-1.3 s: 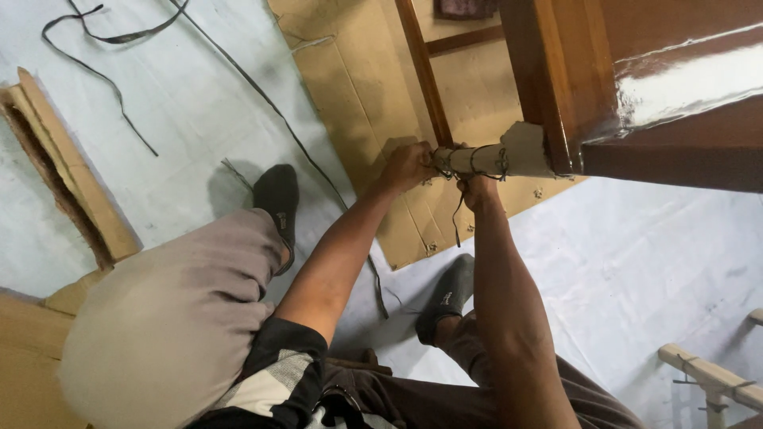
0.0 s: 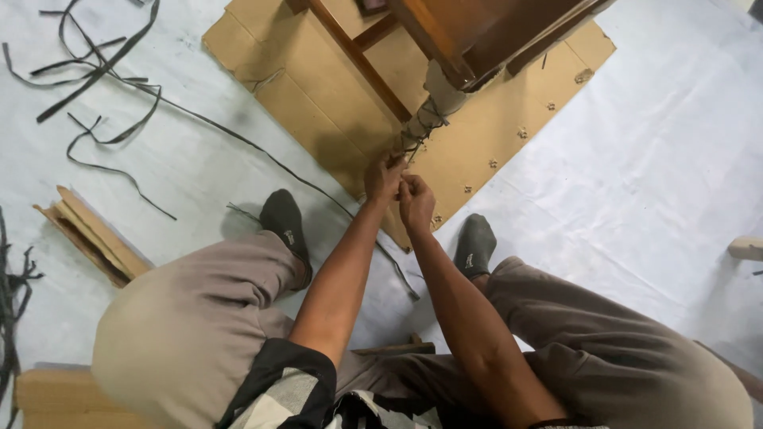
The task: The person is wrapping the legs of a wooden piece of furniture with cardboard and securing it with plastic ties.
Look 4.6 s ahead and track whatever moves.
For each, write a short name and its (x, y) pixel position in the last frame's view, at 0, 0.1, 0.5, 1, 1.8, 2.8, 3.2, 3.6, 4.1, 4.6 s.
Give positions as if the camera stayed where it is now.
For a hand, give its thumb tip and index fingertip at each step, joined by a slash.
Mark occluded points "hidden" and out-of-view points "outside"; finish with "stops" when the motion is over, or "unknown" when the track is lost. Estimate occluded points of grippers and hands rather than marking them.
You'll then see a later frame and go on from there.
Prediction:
thin dark plastic tie: (408, 162) (406, 161) (403, 161) (408, 161) (409, 161) (412, 161) (411, 160) (408, 160) (410, 153) (415, 148)
left hand: (407, 158)/(401, 161) (408, 157)/(404, 162) (407, 164)/(401, 163) (404, 180)/(403, 170) (403, 172)/(401, 175) (404, 163)/(402, 166) (404, 167)/(402, 164) (402, 171)/(402, 167) (386, 158)/(386, 160) (379, 148)/(379, 150)
right hand: (400, 181)/(399, 180) (396, 183)/(394, 182) (398, 181)/(400, 182) (411, 159)/(412, 162) (412, 176)/(408, 169) (409, 170)/(409, 173) (408, 171)/(407, 170) (406, 173)/(406, 167) (431, 160)/(431, 159) (442, 155)/(445, 155)

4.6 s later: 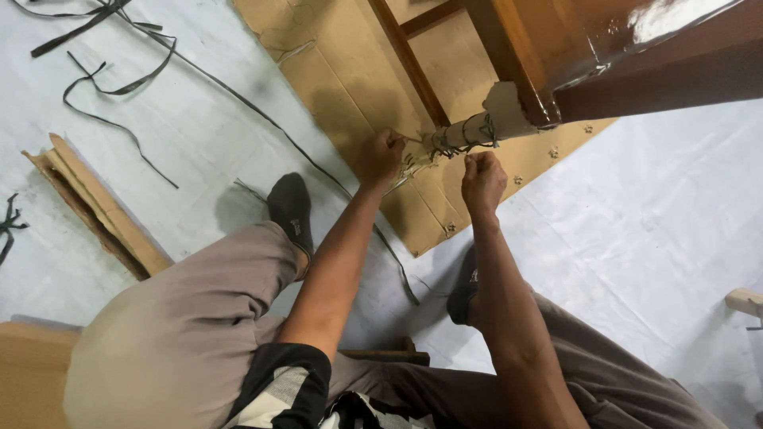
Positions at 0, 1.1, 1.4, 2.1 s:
left hand: (404, 142)/(402, 143) (420, 143)/(417, 147) (431, 153)/(430, 158) (435, 153)/(431, 148)
right hand: (469, 160)/(471, 161) (447, 174)/(446, 162) (442, 166)/(441, 155) (438, 157)/(439, 160)

